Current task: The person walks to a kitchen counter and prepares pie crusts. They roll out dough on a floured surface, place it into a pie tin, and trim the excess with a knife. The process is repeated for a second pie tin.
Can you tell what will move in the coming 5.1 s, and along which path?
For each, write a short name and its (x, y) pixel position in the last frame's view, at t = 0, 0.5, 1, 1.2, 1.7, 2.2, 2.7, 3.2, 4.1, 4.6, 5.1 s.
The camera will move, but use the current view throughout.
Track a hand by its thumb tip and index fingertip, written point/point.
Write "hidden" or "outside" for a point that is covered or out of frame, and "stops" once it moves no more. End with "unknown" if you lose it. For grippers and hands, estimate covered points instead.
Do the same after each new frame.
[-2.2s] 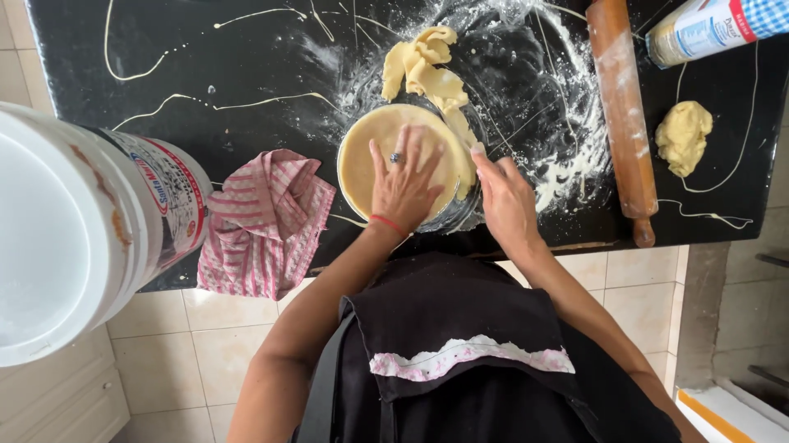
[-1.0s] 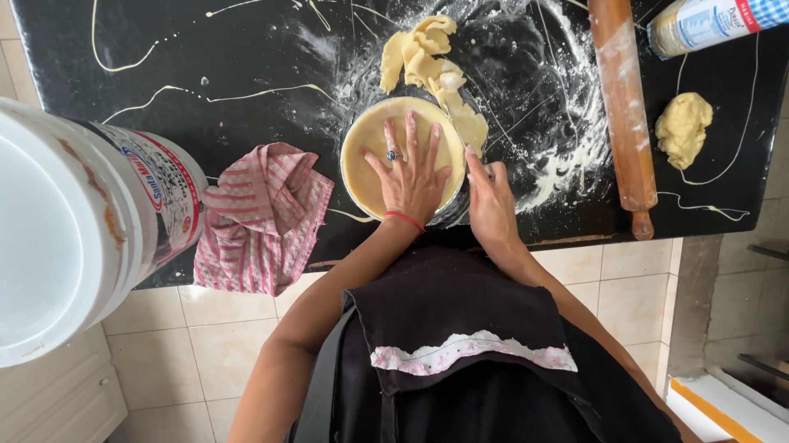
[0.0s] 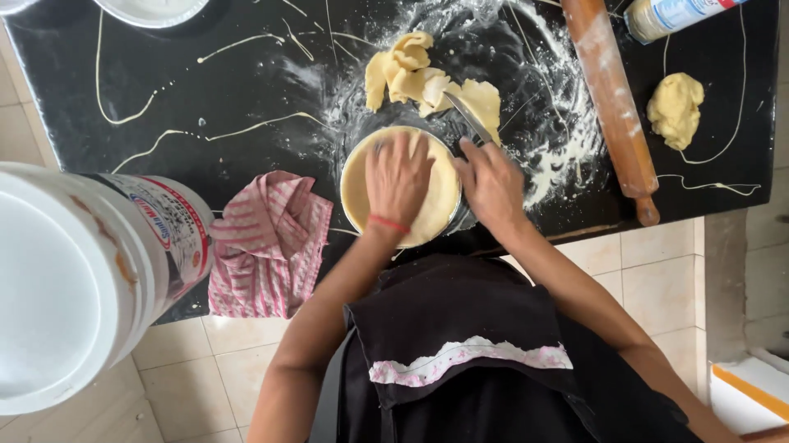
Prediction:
left hand: (429, 159)/(415, 131) (437, 138)/(430, 135) (430, 133)/(420, 130) (428, 173)/(427, 162) unknown
right hand: (456, 162)/(459, 144) (443, 150)/(449, 150) (455, 164)/(449, 152) (451, 145)/(443, 140) (428, 135)/(430, 136) (403, 126)/(415, 130) (391, 132)/(395, 125) (392, 139)/(389, 130) (416, 134)/(423, 125) (378, 197)/(369, 154) (374, 224)/(365, 174)

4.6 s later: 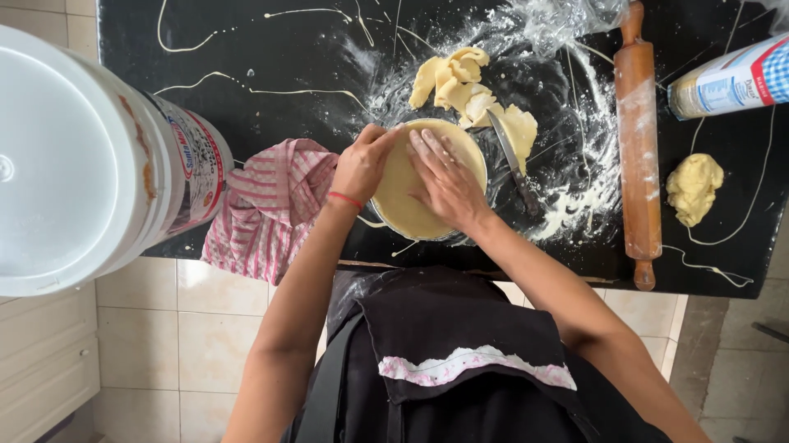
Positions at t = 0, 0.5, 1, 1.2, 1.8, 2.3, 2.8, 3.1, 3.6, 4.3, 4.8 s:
foil pie tin lined with dough: (427, 180) (428, 179) (431, 172) (430, 171) (425, 170) (421, 168) (418, 168) (416, 169) (352, 108) (210, 34) (210, 34)
dark-handled knife: (510, 155) (510, 155) (510, 155) (510, 155) (510, 155) (510, 155) (510, 155) (505, 141) (496, 118) (513, 154) (545, 137)
bunch of dough trimmings: (470, 94) (470, 94) (470, 94) (470, 94) (470, 94) (470, 94) (470, 94) (470, 94) (470, 94) (470, 94) (501, 101)
left hand: (394, 145)/(401, 130) (387, 157)/(385, 143) (385, 183)/(380, 168) (392, 189)/(378, 184) (370, 176)/(370, 185) (391, 201)/(382, 211) (397, 203)/(384, 210) (398, 183)/(376, 164) (399, 126)/(372, 79) (350, 33)/outside (508, 85)/(515, 54)
right hand: (403, 189)/(406, 146) (391, 214)/(396, 164) (379, 248)/(381, 182) (381, 252)/(384, 184) (390, 256)/(386, 192) (402, 263)/(391, 198) (399, 264)/(388, 208) (460, 142)/(465, 124) (472, 139)/(482, 131) (517, 189)/(532, 176) (557, 127)/(571, 106)

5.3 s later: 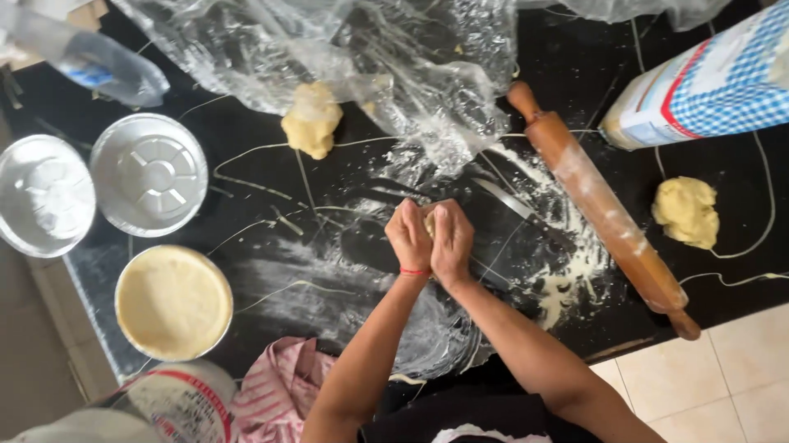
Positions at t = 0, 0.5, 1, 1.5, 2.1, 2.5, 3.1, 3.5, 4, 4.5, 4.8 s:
bunch of dough trimmings: (430, 224) (414, 239) (426, 251) (454, 250) hidden hidden hidden hidden hidden hidden hidden
lump of yellow dough: (312, 119) (312, 119) (315, 103) (423, 286) (444, 302) (438, 306) (417, 320) (410, 311) stops
left hand: (406, 206)/(420, 229) (302, 202)/(320, 202) (339, 113)/(300, 97) (426, 293)/(406, 282) (423, 282)/(422, 265) (439, 266)/(413, 238) (337, 355)/(327, 343) (318, 354)/(297, 340) (311, 387)/(300, 352) stops
right hand: (445, 206)/(423, 224) (370, 252)/(382, 244) (385, 261)/(388, 242) (454, 246)/(448, 238) (437, 290)/(415, 266) (434, 276)/(409, 251) (358, 318)/(344, 283) (353, 309)/(341, 275) (366, 365)/(339, 326) (345, 313)/(333, 281) (393, 315)/(380, 282)

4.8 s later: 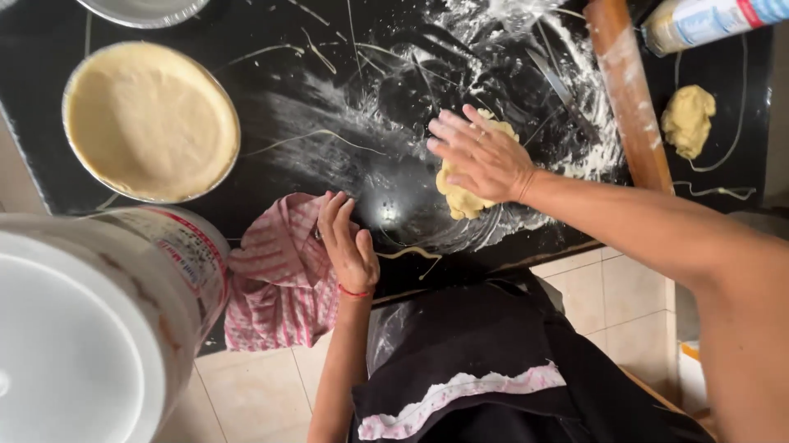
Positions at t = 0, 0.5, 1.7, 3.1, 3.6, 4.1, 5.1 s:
lump of yellow dough: (476, 169) (487, 168) (496, 114) (483, 79) (469, 53) (499, 160) (487, 155)
left hand: (362, 234)/(351, 201) (476, 174)/(444, 147) (470, 125)/(468, 73) (474, 98)/(446, 53) (455, 50)/(434, 16) (491, 155)/(493, 119) (496, 199)/(508, 141)
right hand: (444, 177)/(432, 141) (465, 145)/(463, 107) (496, 99)/(476, 68) (490, 92)/(461, 48) (452, 30)/(451, 8) (508, 134)/(504, 127) (569, 107)/(593, 84)

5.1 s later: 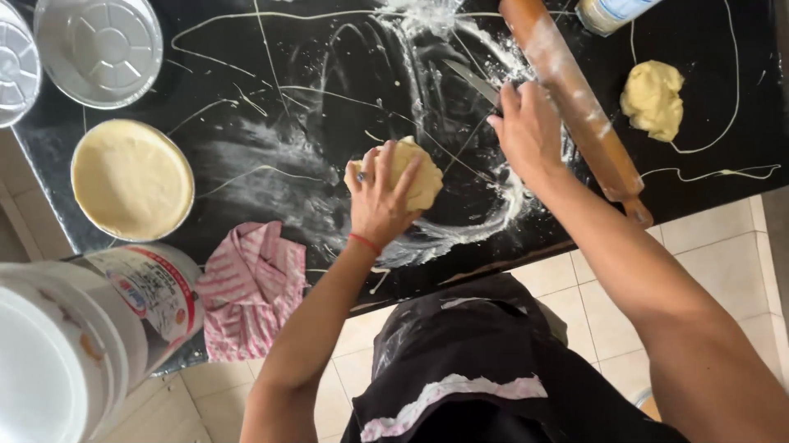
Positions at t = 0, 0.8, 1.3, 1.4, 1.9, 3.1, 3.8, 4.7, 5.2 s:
dark-handled knife: (486, 90) (630, 77) (596, 73) (596, 71) (593, 84) stops
lump of yellow dough: (397, 177) (510, 114) (383, 183) (384, 218) (344, 89) (436, 196) (431, 167) (425, 175) (425, 175)
wooden rolling pin: (572, 96) (572, 96) (572, 96) (572, 96) (557, 76) (582, 113) (525, 141) (432, 162) (427, 173)
left hand: (430, 215)/(419, 160) (527, 136)/(540, 106) (404, 200)/(398, 156) (405, 240)/(397, 191) (370, 83)/(334, 45) (484, 165)/(471, 126) (453, 192)/(458, 125) (289, 146)/(291, 159) (291, 162)/(294, 160)
right hand: (490, 115)/(508, 88) (639, 107)/(647, 82) (622, 98)/(612, 79) (617, 100)/(608, 83) (565, 139)/(601, 99) (579, 166)/(605, 145) (557, 209)/(582, 171) (520, 75)/(516, 58) (515, 101)/(506, 98)

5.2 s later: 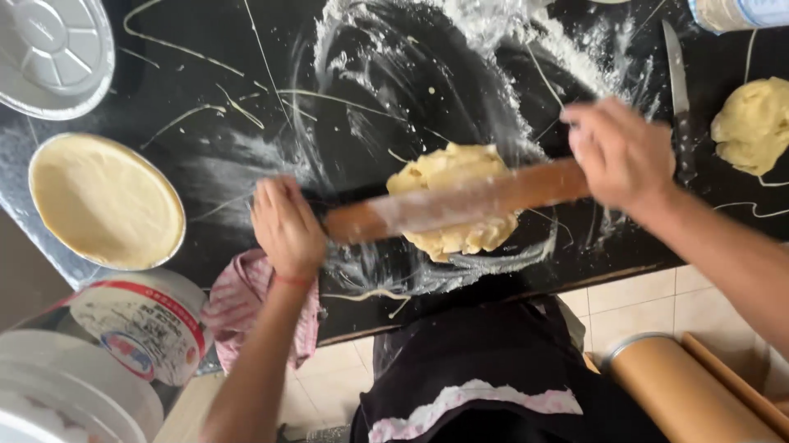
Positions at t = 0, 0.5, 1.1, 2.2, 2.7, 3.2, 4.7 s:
lump of yellow dough: (452, 201) (452, 201) (428, 189) (444, 181) (444, 181) (444, 181) (455, 173)
wooden rolling pin: (459, 201) (444, 220) (483, 285) (441, 173) (447, 200) (439, 178) (435, 199)
left hand: (292, 186)/(295, 181) (291, 209)/(288, 207) (411, 152)/(406, 134) (274, 184)/(277, 195) (281, 209)/(279, 199) (253, 178)/(250, 164) (467, 123)/(486, 76)
right hand: (582, 117)/(568, 104) (559, 202)/(558, 183) (570, 318)/(590, 282) (591, 45)/(588, 66) (605, 112)/(592, 115) (617, 42)/(616, 57) (530, 218)/(563, 174)

